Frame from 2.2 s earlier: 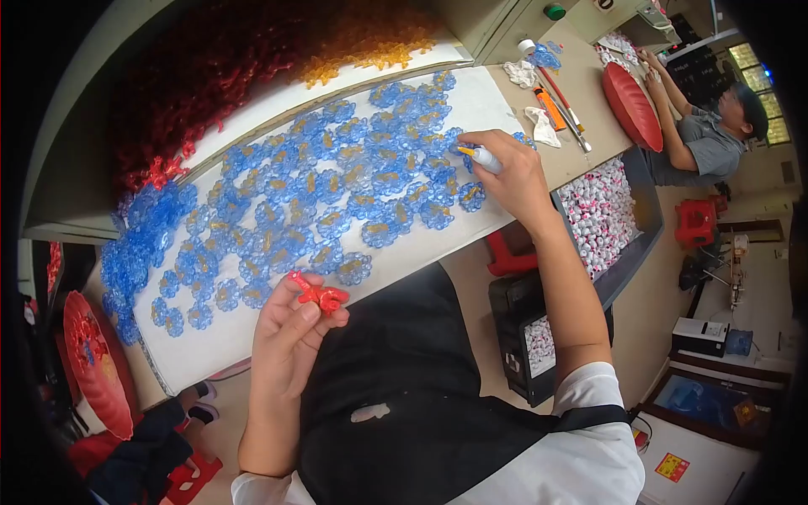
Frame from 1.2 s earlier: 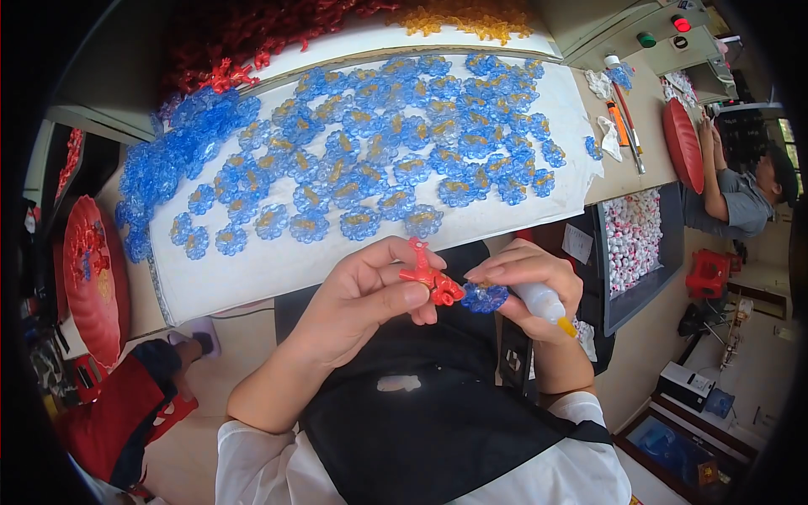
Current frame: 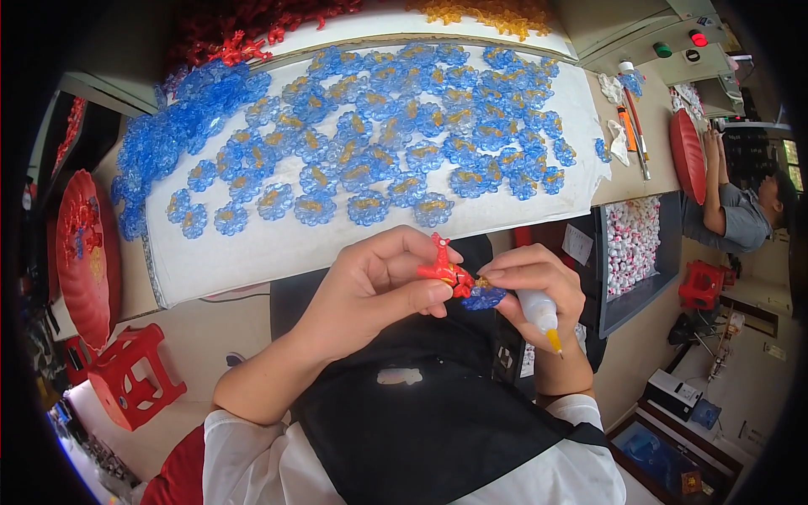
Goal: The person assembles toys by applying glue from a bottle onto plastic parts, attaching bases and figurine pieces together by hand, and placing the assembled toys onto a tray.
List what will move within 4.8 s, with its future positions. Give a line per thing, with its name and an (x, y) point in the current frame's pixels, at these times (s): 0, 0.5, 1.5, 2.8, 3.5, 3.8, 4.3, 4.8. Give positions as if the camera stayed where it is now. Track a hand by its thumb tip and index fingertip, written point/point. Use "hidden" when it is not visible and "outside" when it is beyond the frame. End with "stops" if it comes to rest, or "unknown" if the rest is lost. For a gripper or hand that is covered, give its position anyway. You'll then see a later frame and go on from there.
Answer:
white glue bottle with yellow nozzle: (538, 309) (532, 325) (527, 320) (507, 261) (542, 258) (545, 263) (538, 249) (565, 303)
red plastic figurine: (447, 271) (450, 273) (452, 262) (83, 268) hidden hidden hidden hidden
red plastic figurine: hidden hidden hidden hidden hidden hidden (325, 14) (401, 212)
blue flower-shaped base: (482, 295) (474, 306) (471, 298) (96, 263) hidden hidden hidden hidden
left hand: (442, 289)/(439, 267) (446, 280)/(452, 264) (457, 289)/(464, 256) (90, 276)/(79, 262) (123, 166)/(111, 128) (334, 3)/outside (320, 15)/(323, 6) (393, 233)/(402, 189)
right hand: (483, 295)/(489, 272) (486, 304)/(483, 286) (491, 296)/(484, 282) (472, 233)/(468, 217) (501, 253)/(517, 216) (530, 281)/(550, 239) (519, 270)/(537, 220) (511, 337)/(581, 286)

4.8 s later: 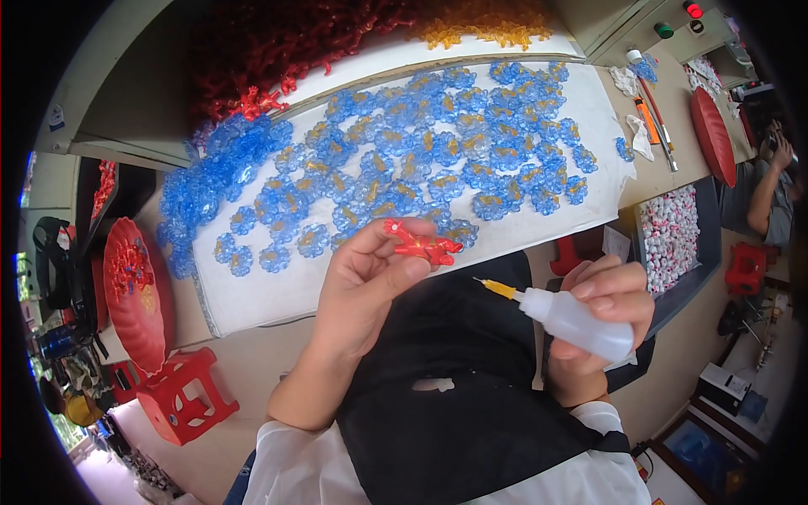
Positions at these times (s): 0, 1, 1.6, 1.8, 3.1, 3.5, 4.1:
white glue bottle with yellow nozzle: (578, 323) (566, 346) (549, 340) (582, 327) (622, 277) (577, 333) (565, 330)
red plastic figurine: (425, 246) (441, 268) (443, 272) (424, 264) (469, 281) (481, 307) (478, 312)
blue flower-shaped base: (585, 158) (585, 158) (585, 158) (585, 158) (600, 254) (522, 330) (509, 332)
left hand: (420, 266)/(424, 225) (437, 286)/(436, 246) (434, 288)/(441, 250) (410, 279)/(422, 244) (457, 285)/(467, 260) (473, 314)/(482, 291) (475, 329)/(479, 301)
right hand: (529, 356)/(593, 306) (517, 377)/(575, 334) (507, 365)/(560, 329) (537, 339)/(599, 308) (596, 261)/(605, 243) (526, 330)/(526, 315) (514, 330)/(514, 311)

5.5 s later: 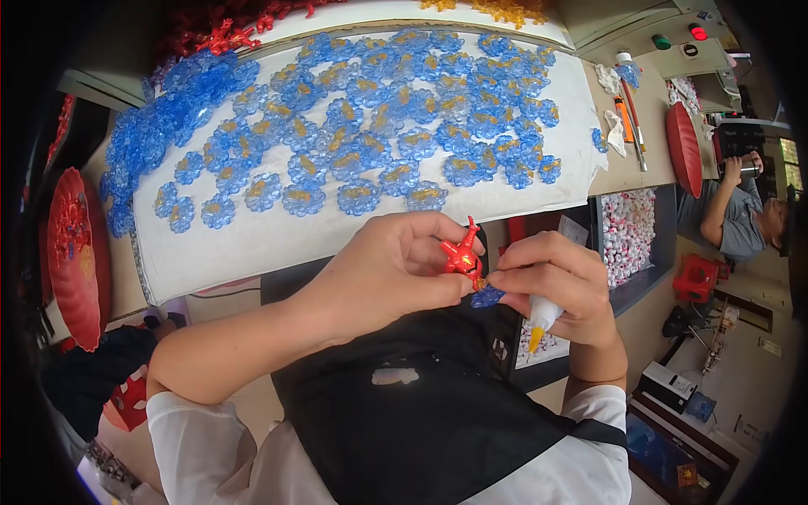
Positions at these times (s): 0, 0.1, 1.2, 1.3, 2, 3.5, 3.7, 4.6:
white glue bottle with yellow nozzle: (545, 309) (545, 309) (491, 250) (496, 243) (525, 251) (582, 313) (562, 326) (568, 324)
red plastic figurine: (461, 256) (461, 257) (59, 267) (56, 275) hidden hidden hidden hidden
blue flower-shaped base: (487, 295) (486, 296) (76, 240) (68, 249) hidden hidden hidden hidden
left hand: (471, 290)/(477, 255) (469, 289)/(476, 255) (78, 274)/(64, 256) (62, 280)/(50, 266) (49, 245)/(36, 218) (433, 259)/(438, 227) (434, 266)/(437, 234) (434, 260)/(442, 235)
right hand: (501, 296)/(504, 278) (500, 296)/(502, 277) (431, 234)/(431, 204) (442, 229)/(445, 197) (477, 245)/(488, 211) (549, 349)/(592, 295) (510, 353)/(574, 312) (527, 359)/(582, 314)

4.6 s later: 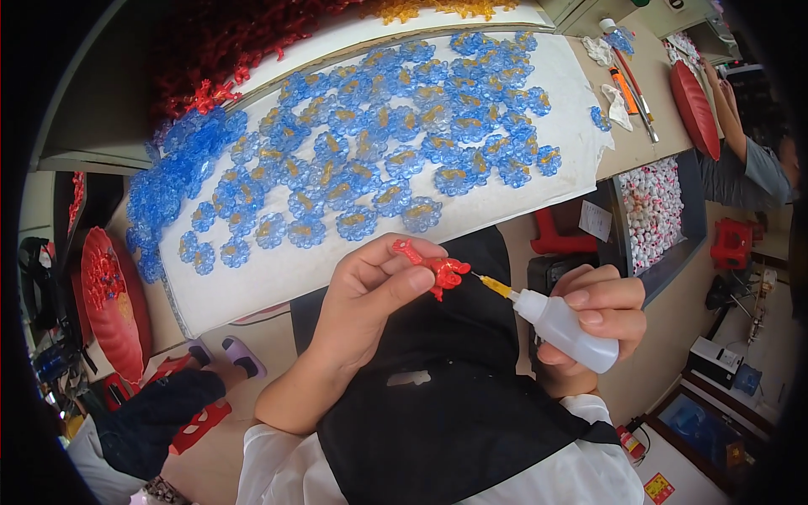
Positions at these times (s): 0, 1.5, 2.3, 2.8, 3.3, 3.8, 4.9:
white glue bottle with yellow nozzle: (567, 330) (569, 213) (548, 279) (551, 297) (546, 302) (548, 311) (553, 319)
red plastic figurine: (436, 269) (389, 236) (436, 273) (446, 281) (450, 286) (452, 292) (466, 285)
blue flower-shaped base: (548, 160) (557, 182) (502, 280) (482, 305) (476, 311) (476, 319) (483, 325)
left hand: (428, 278)/(437, 251) (378, 242)/(384, 221) (424, 273)/(439, 252) (440, 292)/(452, 265) (447, 296)/(458, 271) (456, 309)/(463, 276) (476, 301)/(483, 282)
right hand: (526, 368)/(581, 319) (567, 208)/(555, 176) (506, 277)/(506, 260) (497, 297)/(495, 277) (496, 302)/(491, 284) (498, 314)/(492, 293) (511, 311)/(502, 298)

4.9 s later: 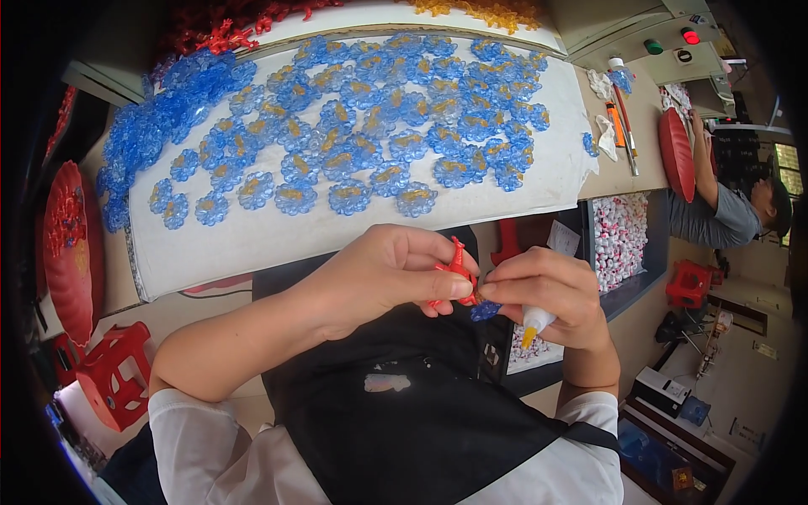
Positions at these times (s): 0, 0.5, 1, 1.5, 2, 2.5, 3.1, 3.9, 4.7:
white glue bottle with yellow nozzle: (538, 316) (522, 313) (523, 307) (468, 290) (509, 244) (526, 248) (544, 266) (552, 263) (527, 327)
red plastic figurine: (457, 274) (445, 262) (446, 260) (391, 242) (64, 266) hidden hidden hidden hidden
red plastic figurine: hidden hidden hidden hidden hidden hidden hidden (391, 185) (415, 244)
blue flower-shaped base: (485, 309) (467, 301) (467, 299) (415, 278) (75, 261) hidden hidden hidden hidden
left hand: (468, 290)/(471, 275) (450, 293)/(462, 262) (452, 291)/(468, 264) (393, 273)/(411, 235) (70, 273)/(61, 257) (56, 253)/(46, 229) outside (386, 199)/(394, 169) (420, 267)/(415, 228)
right hand: (495, 306)/(492, 290) (480, 305)/(473, 287) (479, 303)/(472, 282) (434, 275)/(418, 263) (469, 233)/(472, 209) (481, 241)/(498, 212) (512, 256)/(519, 231) (521, 278)/(551, 234) (472, 347)/(539, 315)

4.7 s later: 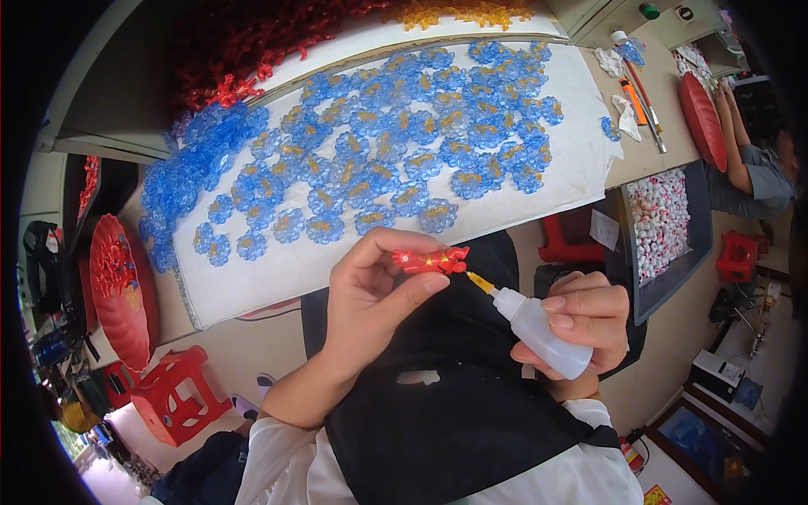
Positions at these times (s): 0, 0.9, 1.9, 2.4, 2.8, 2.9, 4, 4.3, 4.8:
white glue bottle with yellow nozzle: (545, 333) (547, 326) (591, 193) (596, 275) (580, 311) (577, 312) (562, 329) (560, 336) (553, 333)
red plastic figurine: (433, 261) (442, 262) (417, 245) (469, 264) (480, 284) (480, 285) (471, 296) (481, 300) (471, 287)
blue flower-shaped base: (552, 110) (552, 110) (575, 162) (562, 260) (522, 306) (518, 306) (496, 323) (501, 333) (489, 323)
left hand: (441, 282)/(432, 246) (435, 275)/(440, 247) (404, 252)/(409, 231) (457, 261)/(471, 245) (470, 287)/(481, 271) (471, 290)/(482, 272) (470, 298)/(477, 285) (484, 309)/(493, 294) (475, 317)/(484, 285)
right hand: (496, 354)/(553, 322) (503, 350)/(557, 312) (587, 189)/(580, 161) (561, 264)/(566, 244) (522, 302)/(528, 283) (520, 304)/(524, 286) (516, 317)/(505, 304) (529, 323)/(514, 314) (520, 315)/(506, 301)

